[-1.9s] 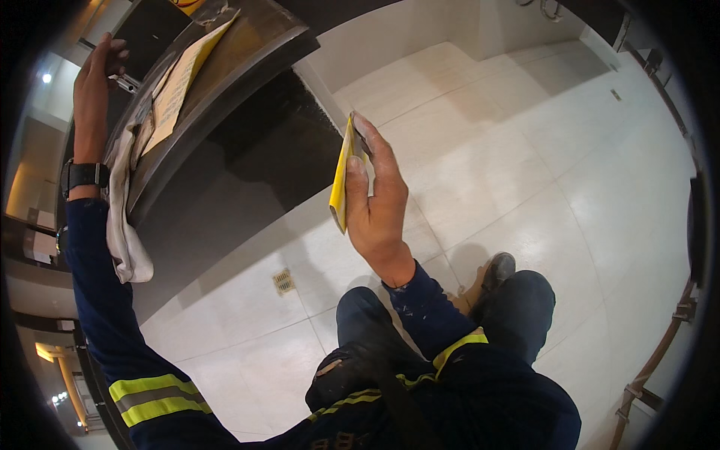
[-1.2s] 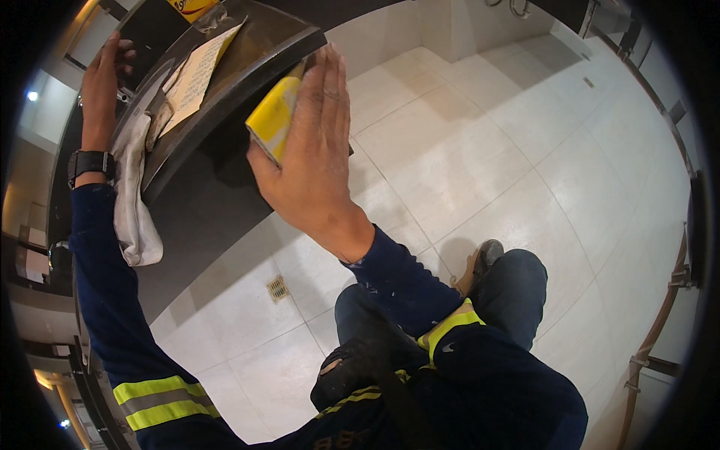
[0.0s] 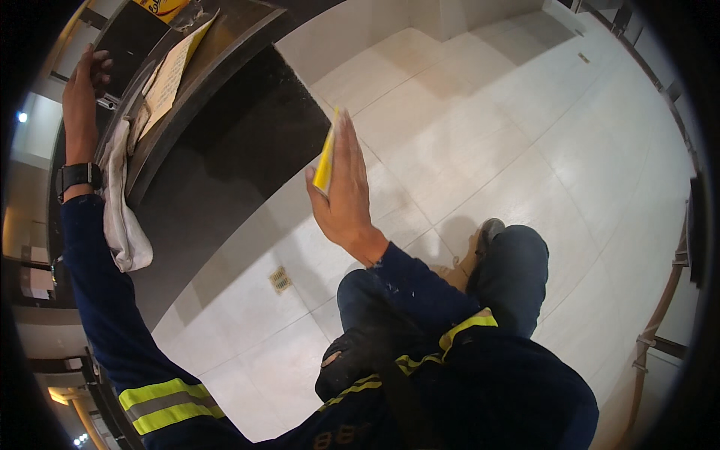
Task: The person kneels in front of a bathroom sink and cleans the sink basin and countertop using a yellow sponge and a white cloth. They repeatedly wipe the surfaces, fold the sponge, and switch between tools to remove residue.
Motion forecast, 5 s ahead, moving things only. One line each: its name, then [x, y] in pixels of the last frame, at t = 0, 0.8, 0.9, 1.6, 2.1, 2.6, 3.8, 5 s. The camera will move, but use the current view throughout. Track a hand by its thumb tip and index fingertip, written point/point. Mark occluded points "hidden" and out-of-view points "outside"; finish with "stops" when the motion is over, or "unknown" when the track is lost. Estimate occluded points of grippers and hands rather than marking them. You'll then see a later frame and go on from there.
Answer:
folded yellow sanding pad: [325, 160] [294, 118] [323, 140] [277, 121] [268, 121] [267, 128] [288, 125] [264, 118]
left hand: [92, 52]/[106, 54] [86, 52]/[101, 55] [89, 52]/[104, 54] [83, 57]/[98, 57] [85, 60]/[101, 60] [84, 80]/[91, 69] [94, 60]/[109, 60] [83, 69]/[101, 69]
right hand: [299, 168]/[335, 112] [268, 138]/[300, 70] [296, 154]/[325, 95] [254, 140]/[297, 67] [242, 158]/[288, 76] [236, 166]/[278, 85] [264, 161]/[295, 84] [233, 147]/[286, 61]

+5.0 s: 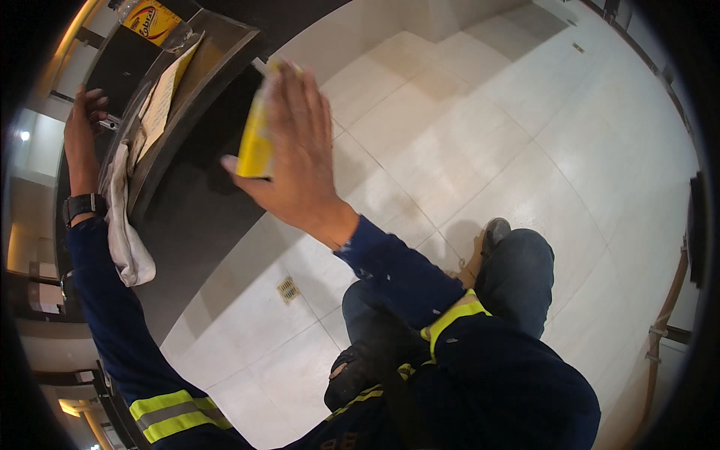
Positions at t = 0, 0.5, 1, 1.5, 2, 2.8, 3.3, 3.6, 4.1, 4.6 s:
folded yellow sanding pad: [258, 133] [304, 164] [317, 177] [277, 126] [253, 107] [284, 158] [242, 125] [260, 131] [303, 162] [303, 163]
right hand: [231, 162]/[274, 76] [277, 192]/[310, 128] [284, 186]/[324, 126] [246, 149]/[285, 77] [213, 138]/[251, 53] [253, 177]/[305, 107] [209, 154]/[268, 58] [240, 152]/[261, 76] [282, 190]/[290, 132] [277, 190]/[296, 122]

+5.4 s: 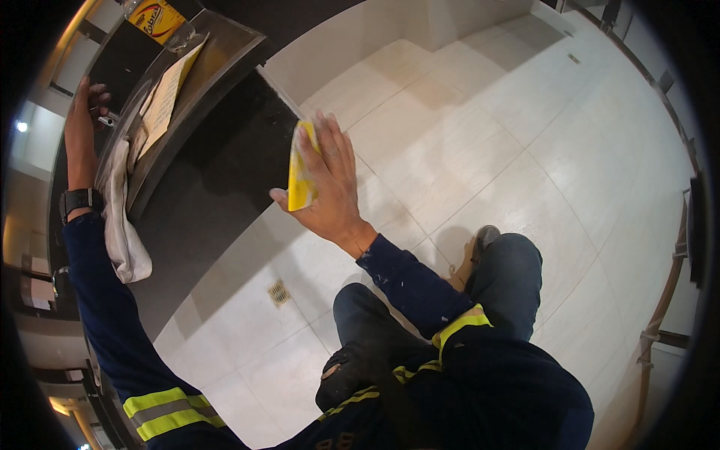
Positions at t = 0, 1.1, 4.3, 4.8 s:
folded yellow sanding pad: [302, 169] [247, 126] [275, 263] [345, 303]
left hand: [89, 81]/[104, 87] [85, 86]/[101, 90] [308, 273]/[292, 271] [336, 302]/[326, 303]
right hand: [271, 194]/[295, 129] [228, 152]/[273, 72] unknown

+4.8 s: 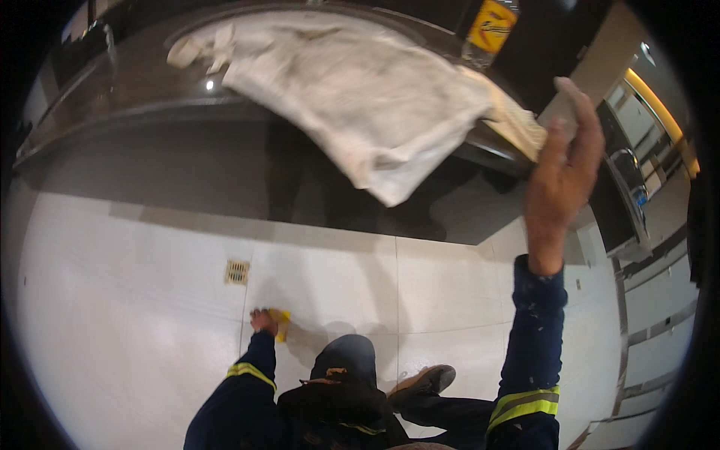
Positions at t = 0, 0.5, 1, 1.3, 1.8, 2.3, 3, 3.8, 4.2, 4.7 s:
folded yellow sanding pad: [280, 324] [360, 304] [481, 255] [442, 240] [484, 237] [617, 92] [492, 78] stops
stained white cloth: [360, 101] [360, 101] [360, 101] [360, 101] [360, 101] [360, 101] [360, 101] [484, 246] [448, 176] [427, 152]
left hand: [272, 317]/[263, 310] [355, 308]/[347, 300] [605, 138]/[601, 104] [508, 9]/outside [513, 9]/outside outside unknown
right hand: [562, 113]/[562, 78] [574, 265]/[597, 227] [520, 228]/[504, 228] [476, 208]/[459, 209] [521, 211]/[503, 207] [620, 35]/[623, 36] [471, 17]/[493, 11] [545, 283]/[552, 266] [504, 211]/[515, 192] [484, 192]/[500, 169]

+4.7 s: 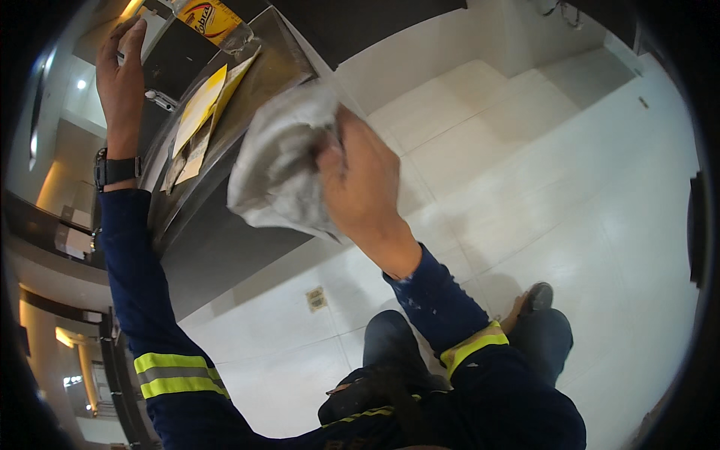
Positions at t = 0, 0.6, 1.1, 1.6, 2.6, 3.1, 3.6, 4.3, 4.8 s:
stained white cloth: [283, 163] [300, 183] [277, 161] [407, 186] [310, 171] [344, 211] [415, 34] [140, 73] [167, 111]
small metal scraper blade: [177, 169] [177, 169] [177, 169] [177, 169] [177, 169] [177, 169] [177, 169] [167, 164] [192, 145]
left hand: [140, 27]/[138, 19] [129, 37]/[125, 38] [124, 51]/[122, 47] [127, 49]/[122, 48] [164, 23]/[153, 22] [163, 29]/[150, 30] [150, 41]/[148, 33] [134, 60]/[121, 57] [142, 70]/[131, 62]
right hand: [337, 156]/[338, 115] [324, 167]/[329, 119] [275, 141]/[289, 79] [427, 178]/[411, 166] [327, 143]/[337, 86] [361, 179]/[366, 141] outside [175, 168]/[196, 118] [184, 156]/[209, 115]

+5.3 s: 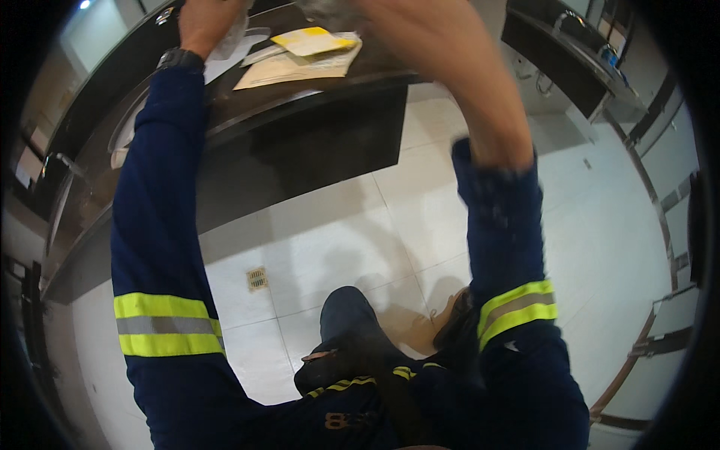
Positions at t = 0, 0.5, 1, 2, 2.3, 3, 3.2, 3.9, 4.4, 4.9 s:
stained white cloth: [233, 34] [223, 14] [223, 10] [226, 7] [221, 6] [217, 8] [217, 4] [209, 0] [98, 18] [300, 145]
small metal scraper blade: [324, 11] [378, 175] [382, 161] [386, 129] [386, 137] [385, 118] [385, 128] [367, 171] [403, 198] [396, 202]
right hand: outside [383, 192]/[386, 163] [373, 175]/[385, 145] [372, 141]/[389, 111] [372, 148]/[389, 118] [372, 127]/[390, 96] [373, 135]/[386, 106] [364, 186]/[374, 162] [396, 197]/[403, 191] [393, 200]/[397, 195]

